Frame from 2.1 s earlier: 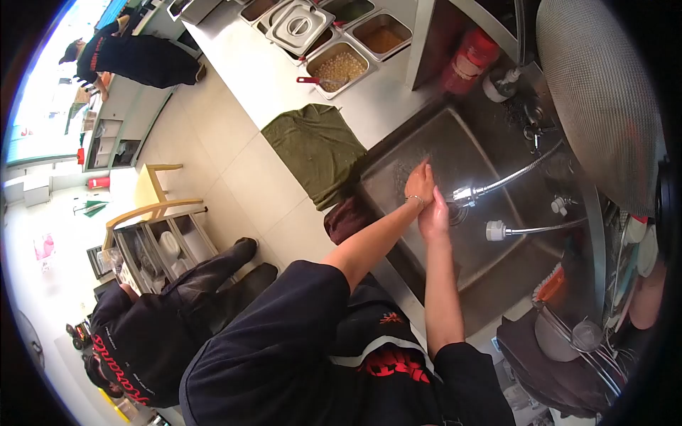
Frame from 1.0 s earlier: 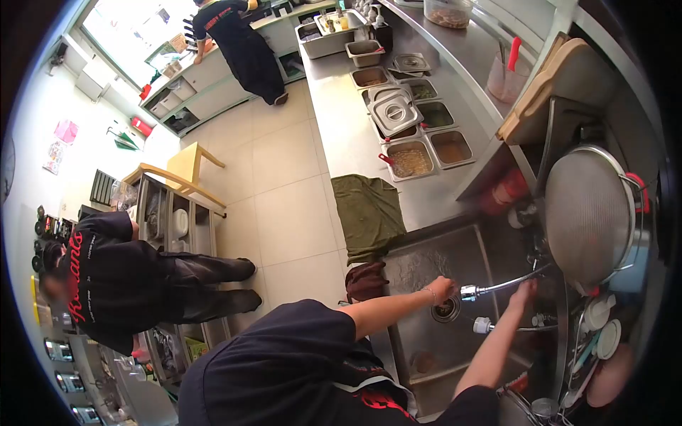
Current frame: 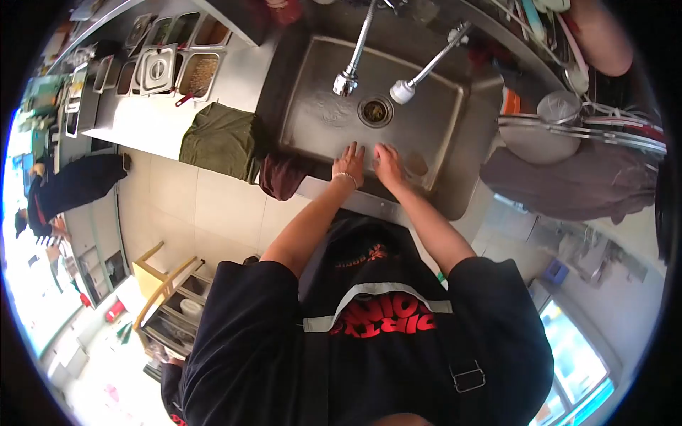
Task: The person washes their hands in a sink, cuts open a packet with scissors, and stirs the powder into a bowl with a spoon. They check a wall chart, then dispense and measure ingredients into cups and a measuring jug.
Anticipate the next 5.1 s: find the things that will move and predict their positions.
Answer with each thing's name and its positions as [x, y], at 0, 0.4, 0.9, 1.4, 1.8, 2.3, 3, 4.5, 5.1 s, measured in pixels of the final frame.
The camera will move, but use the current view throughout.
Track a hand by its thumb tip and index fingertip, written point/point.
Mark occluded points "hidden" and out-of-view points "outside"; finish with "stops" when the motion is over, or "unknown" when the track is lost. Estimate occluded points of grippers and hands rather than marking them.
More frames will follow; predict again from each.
left hand: [357, 176]/[360, 142] [357, 173]/[361, 152] [356, 170]/[359, 148] [370, 160]/[376, 132] [239, 209]/[237, 198] [214, 247]/[216, 241] [142, 254]/[148, 252] [99, 258]/[103, 255] [81, 255]/[84, 255]
right hand: [375, 164]/[370, 143] [381, 171]/[373, 149] [385, 178]/[380, 160] [385, 162]/[390, 129] [294, 176]/[286, 169] [209, 217]/[206, 210] [134, 215]/[140, 205] [87, 240]/[89, 236] [73, 239]/[74, 238]

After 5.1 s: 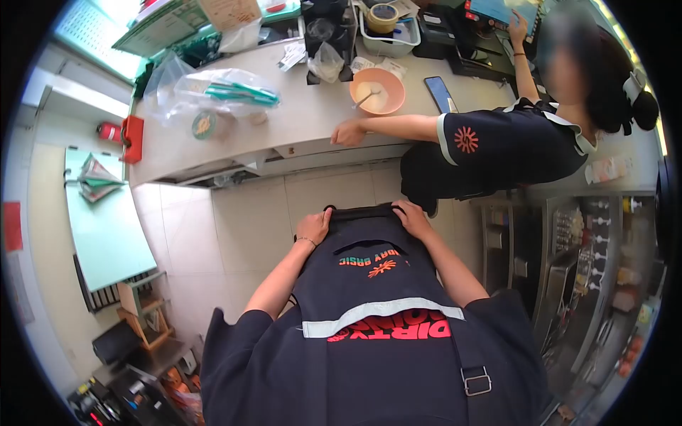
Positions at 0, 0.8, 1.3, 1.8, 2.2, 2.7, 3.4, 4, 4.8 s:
left hand: [332, 215]/[328, 217] [307, 194]/[301, 185] [305, 195]/[311, 205] [277, 201]/[276, 209] [287, 171]/[289, 176] [281, 190]/[287, 182] [279, 210]/[296, 179] [277, 211]/[295, 177] [297, 132]/[296, 131]
right hand: [395, 211]/[395, 208] [383, 172]/[385, 162] [388, 183]/[381, 188] [407, 201]/[405, 206] [407, 189]/[403, 193] [409, 200]/[409, 194] [407, 224]/[389, 185] [404, 224]/[383, 186] [396, 185]/[377, 155]

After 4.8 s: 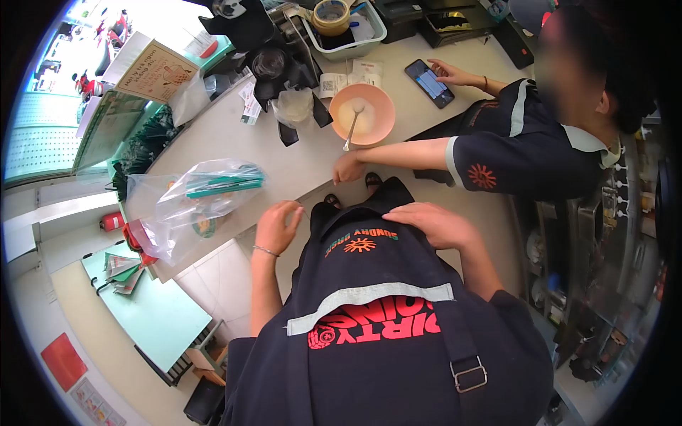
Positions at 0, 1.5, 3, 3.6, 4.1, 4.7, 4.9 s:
pink bowl: [361, 114] [361, 113] [459, 246] [490, 306] [490, 312] [465, 278] [452, 254]
metal spoon: [353, 127] [366, 119] [468, 294] [495, 310] [498, 338] [461, 302] [460, 276]
left hand: [300, 211]/[298, 207] [341, 132]/[332, 123] [453, 239]/[456, 229] [491, 299]/[492, 283] [482, 312]/[490, 281] [465, 264]/[467, 245] [436, 239]/[443, 215]
right hand: [418, 236]/[391, 213] [377, 113]/[374, 113] [477, 327]/[475, 322] [496, 365]/[499, 360] [491, 371]/[493, 367] [469, 333]/[468, 328] [470, 311]/[470, 309]

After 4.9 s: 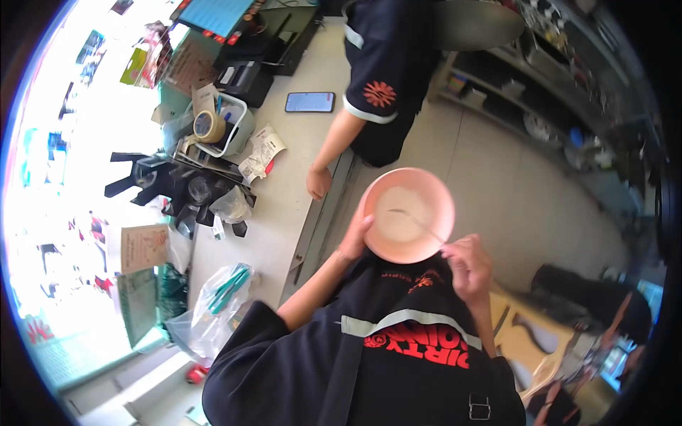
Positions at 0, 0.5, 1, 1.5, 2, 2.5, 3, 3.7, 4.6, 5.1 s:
pink bowl: [406, 215] [275, 175] [317, 190] [425, 176] [550, 130] [593, 103] [593, 104] [590, 95] stops
metal spoon: [424, 227] [271, 179] [323, 179] [451, 171] [561, 136] [599, 115] [598, 114] [594, 101] stops
left hand: [371, 216]/[378, 191] [278, 200]/[268, 189] [297, 208]/[304, 189] [395, 190]/[395, 167] [525, 132]/[517, 117] [563, 67]/[561, 67] unknown
right hand: [451, 251]/[447, 250] [317, 198]/[308, 188] [363, 183]/[356, 180] [454, 197]/[463, 182] [559, 155]/[552, 148] [596, 127]/[592, 123] [596, 124]/[594, 122] [590, 108]/[588, 105] [587, 106]/[585, 104] [608, 119]/[606, 122]

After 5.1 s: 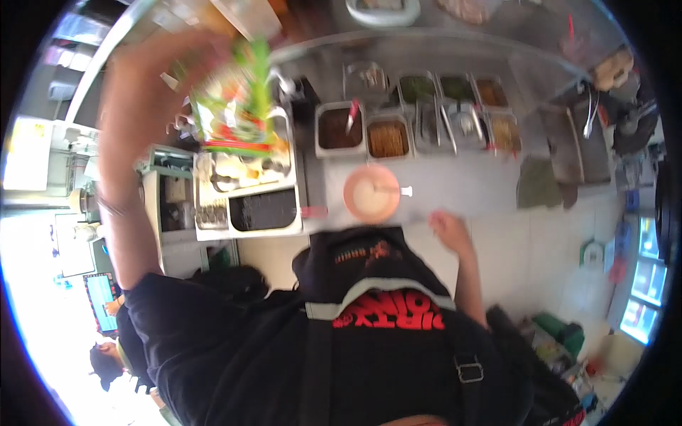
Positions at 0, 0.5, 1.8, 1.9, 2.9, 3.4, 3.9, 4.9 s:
green powder packet: [232, 98] [365, 212] [509, 320] [515, 323] [610, 250] [621, 222] [630, 201] [616, 200]
left hand: [211, 64]/[217, 44] [344, 193]/[345, 190] [516, 307]/[516, 300] [529, 308]/[527, 302] [621, 230]/[613, 232] [633, 189]/[623, 210] [637, 171]/[630, 189] [621, 193]/[614, 182]
right hand: [430, 220]/[432, 218] [381, 215]/[372, 201] [520, 318]/[516, 305] [534, 323]/[530, 308] [616, 275]/[609, 265] [620, 239]/[618, 235] [631, 211]/[627, 207] [618, 199]/[614, 191]

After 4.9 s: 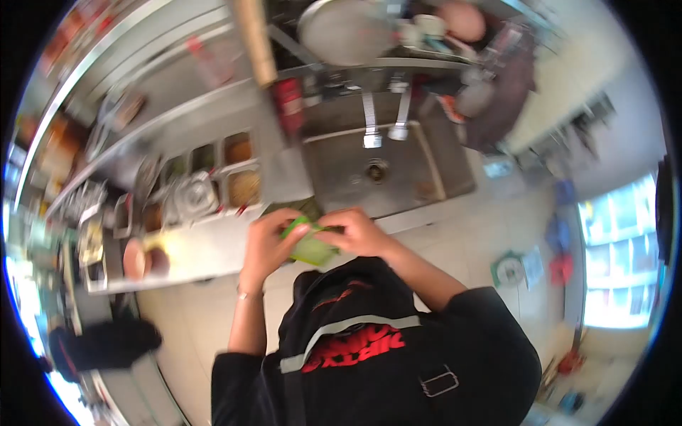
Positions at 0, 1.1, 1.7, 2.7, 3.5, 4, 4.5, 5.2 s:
green powder packet: [310, 243] [399, 158] [400, 178] [389, 176] [385, 191] [369, 199] [361, 187] [385, 168]
large round mesh strainer: [346, 31] [346, 31] [345, 33] [507, 58] stops
red-handled scissors: outside outside outside outside [355, 23] [367, 27] [429, 110] [453, 157]
left hand: [311, 230]/[300, 214] [399, 159]/[394, 154] [402, 179]/[394, 179] [389, 177]/[385, 175] [383, 192]/[380, 193] [367, 201]/[364, 199] [358, 188]/[353, 184] [389, 169]/[382, 164]
right hand: [319, 239]/[318, 227] [458, 130]/[452, 135] [397, 4]/[390, 3] [543, 51]/[537, 50] [374, 40]/[378, 35] [379, 42]/[377, 39] [441, 132]/[423, 118] [450, 185]/[441, 170]

